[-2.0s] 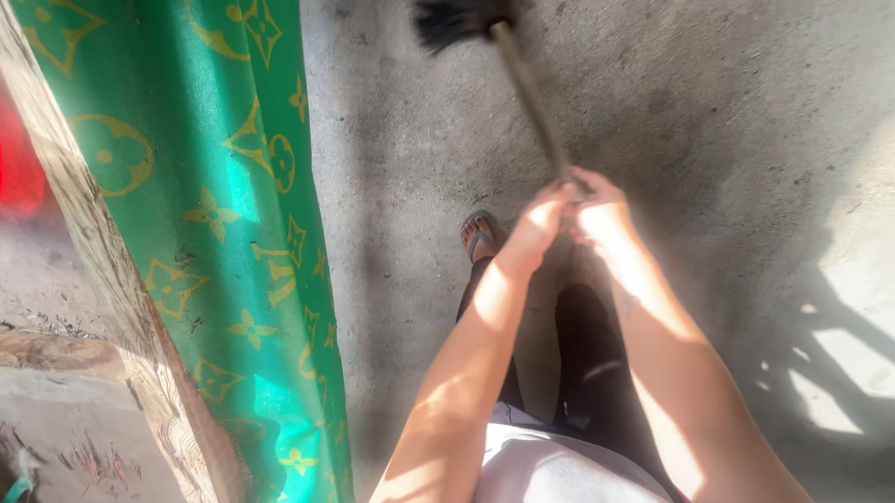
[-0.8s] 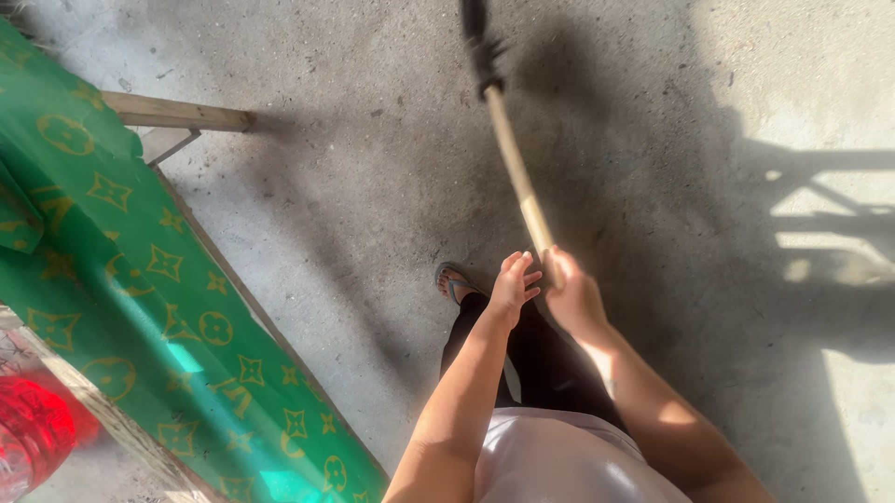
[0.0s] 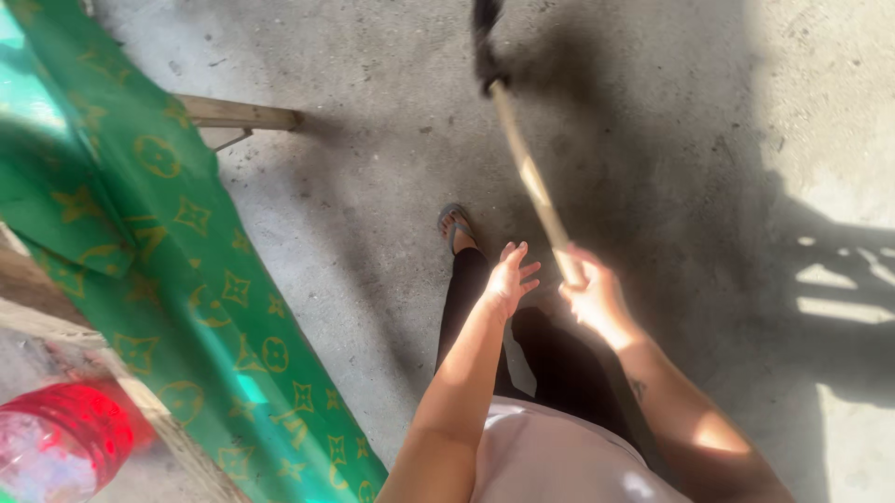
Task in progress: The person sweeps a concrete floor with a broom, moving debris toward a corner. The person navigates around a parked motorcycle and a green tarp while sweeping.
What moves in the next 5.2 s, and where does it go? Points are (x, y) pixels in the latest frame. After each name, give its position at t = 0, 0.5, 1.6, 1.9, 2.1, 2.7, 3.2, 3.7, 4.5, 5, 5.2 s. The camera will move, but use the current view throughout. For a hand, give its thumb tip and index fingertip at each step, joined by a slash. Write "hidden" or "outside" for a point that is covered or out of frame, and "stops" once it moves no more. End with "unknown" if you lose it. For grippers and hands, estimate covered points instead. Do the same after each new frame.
broom with wooden handle and black bristles: (515, 137) (373, 113) outside outside (240, 35) outside (77, 36) outside outside outside outside
left hand: (524, 245)/(513, 244) (412, 221)/(416, 222) (461, 65)/(463, 79) (382, 45)/(390, 61) (340, 72)/(352, 83) outside (217, 19)/(236, 32) outside outside outside outside
right hand: (567, 290)/(569, 248) (454, 196)/(447, 168) (564, 27)/outside (411, 65)/(397, 36) (358, 62)/(346, 47) outside outside/(158, 6) outside outside outside outside

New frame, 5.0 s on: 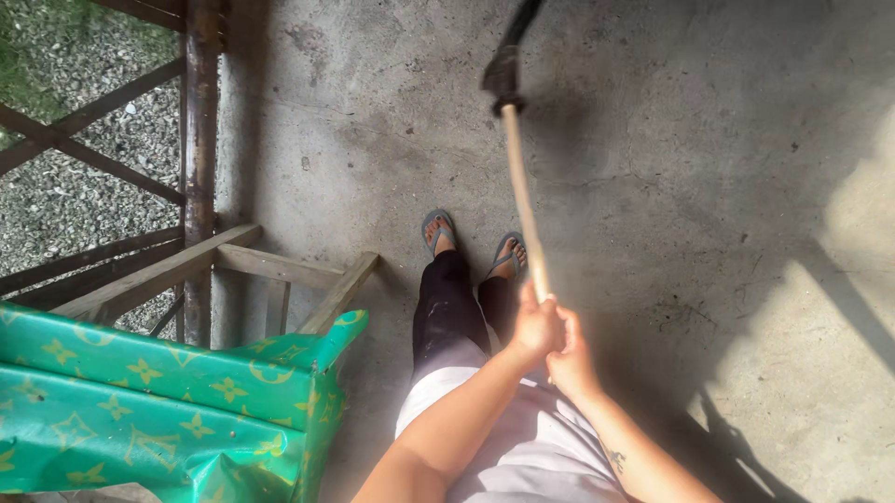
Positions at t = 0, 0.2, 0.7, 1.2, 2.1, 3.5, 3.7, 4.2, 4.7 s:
broom with wooden handle and black bristles: (515, 151) (347, 200) (611, 113) (284, 116) outside outside (437, 33) (672, 30) outside
left hand: (552, 295)/(541, 277) (435, 266)/(425, 258) (580, 209)/(579, 205) (380, 196)/(364, 198) (447, 105)/(427, 92) (457, 125)/(428, 111) (474, 129)/(451, 125) (629, 191)/(598, 152) (457, 15)/(447, 17)
right hand: (553, 356)/(555, 311) (459, 299)/(443, 271) (539, 222)/(566, 207) (393, 236)/(392, 206) (409, 126)/(432, 113) (467, 149)/(472, 125) (481, 150)/(485, 134) (589, 210)/(616, 192) (458, 5)/outside

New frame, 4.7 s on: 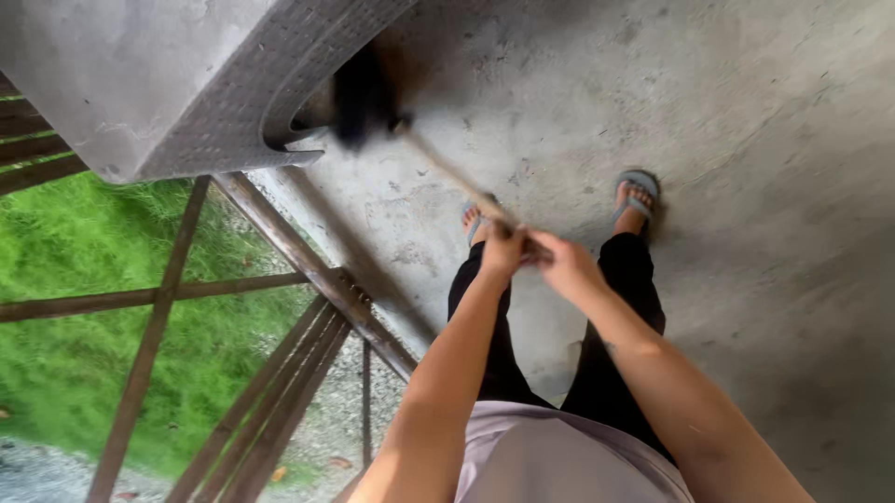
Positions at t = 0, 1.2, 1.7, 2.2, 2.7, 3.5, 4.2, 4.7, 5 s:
broom with wooden handle and black bristles: (427, 151) (455, 108) (489, 93) (498, 116) (560, 168) outside outside outside outside
left hand: (526, 222)/(515, 219) (497, 185)/(469, 166) (489, 110)/(482, 94) (523, 273)/(498, 241) (567, 266)/(567, 248) (852, 46)/(807, 56) outside outside outside
right hand: (538, 253)/(528, 226) (513, 217)/(508, 186) (508, 132)/(509, 113) (530, 314)/(548, 291) (565, 264)/(565, 251) (876, 24)/outside outside outside outside

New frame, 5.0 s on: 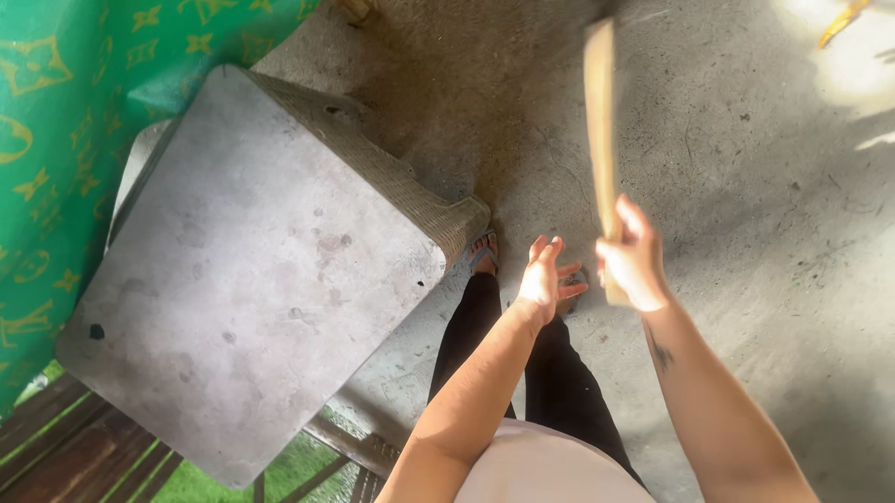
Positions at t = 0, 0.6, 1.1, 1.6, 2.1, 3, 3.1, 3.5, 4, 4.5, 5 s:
broom with wooden handle and black bristles: (601, 119) (584, 67) (540, 184) (663, 193) (670, 379) (576, 429) (591, 371) (775, 215) (647, 277) (786, 168) (640, 359)
left hand: (557, 240)/(543, 235) (511, 224)/(492, 219) (562, 269)/(555, 261) (610, 301)/(605, 300) (616, 402)/(610, 392) (621, 417)/(601, 390) (625, 364)/(608, 335) (647, 234)/(627, 217) (631, 257)/(610, 237) (657, 210)/(630, 206) (630, 269)/(608, 267)
right hand: (600, 246)/(620, 201) (561, 153)/(591, 110) (569, 258)/(570, 239) (626, 343)/(633, 316) (629, 495)/(629, 468) (554, 392)/(539, 403) (571, 335)/(555, 344) (656, 258)/(658, 253) (610, 246)/(595, 254) (650, 255)/(638, 245) (598, 328)/(584, 338)

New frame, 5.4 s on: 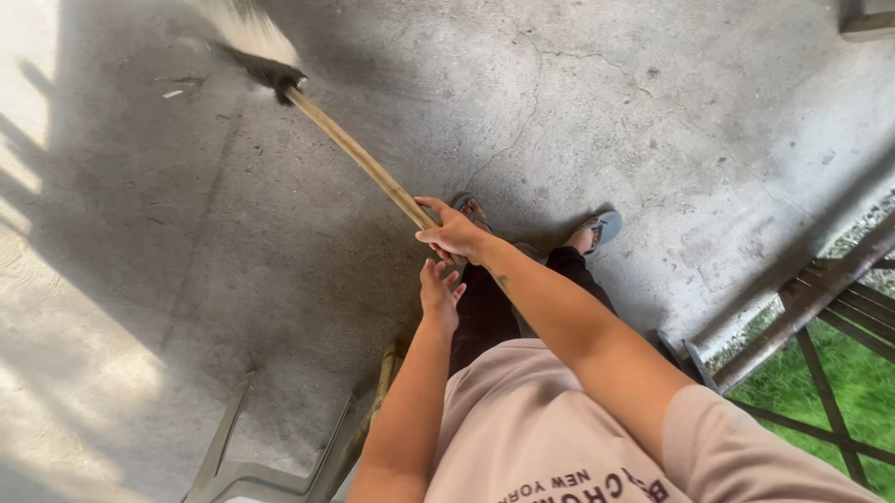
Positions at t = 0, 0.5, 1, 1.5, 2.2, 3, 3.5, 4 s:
broom with wooden handle and black bristles: (336, 134) (455, 170) (417, 171) (282, 164) (289, 183) (325, 199) (605, 122) (706, 109)
left hand: (430, 262)/(438, 261) (455, 249)/(468, 246) (420, 265)/(440, 254) (396, 276)/(414, 263) (395, 307)/(408, 300) (435, 243)/(449, 240) (627, 208)/(618, 202) (581, 170)/(579, 174)
right hand: (421, 239)/(417, 205) (450, 244)/(463, 226) (442, 303)/(454, 275) (387, 242)/(378, 207) (363, 240)/(365, 216) (443, 259)/(436, 246) (656, 234)/(655, 213) (666, 181)/(663, 186)

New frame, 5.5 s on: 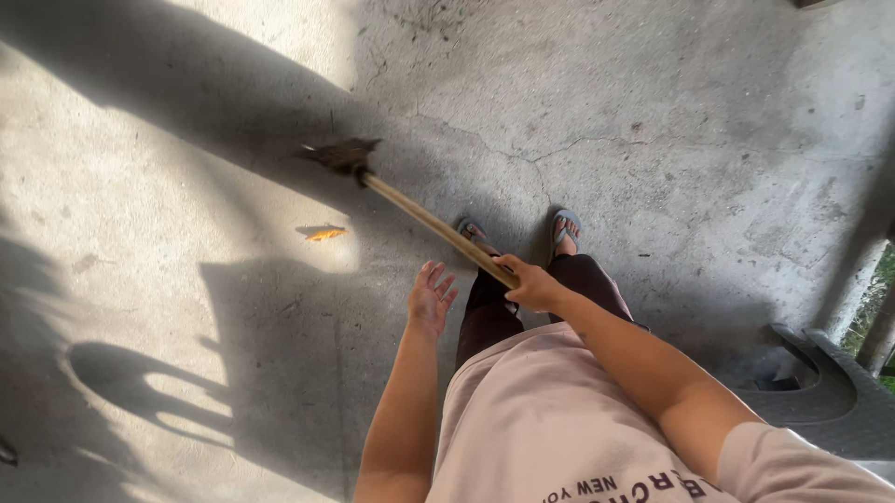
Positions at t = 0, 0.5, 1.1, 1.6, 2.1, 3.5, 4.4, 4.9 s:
broom with wooden handle and black bristles: (404, 204) (696, 92) (442, 73) outside (596, 5) outside outside outside
left hand: (429, 267)/(434, 262) (523, 188)/(525, 190) (503, 179)/(511, 178) (581, 93)/(584, 95) (471, 90)/(483, 97) (369, 46)/(377, 60) (377, 62)/(384, 68) outside
right hand: (507, 294)/(493, 256) (658, 183)/(685, 165) (566, 172)/(547, 138) (710, 108)/(718, 87) (601, 100)/(609, 76) (456, 76)/(455, 57) (433, 67)/(429, 48) outside

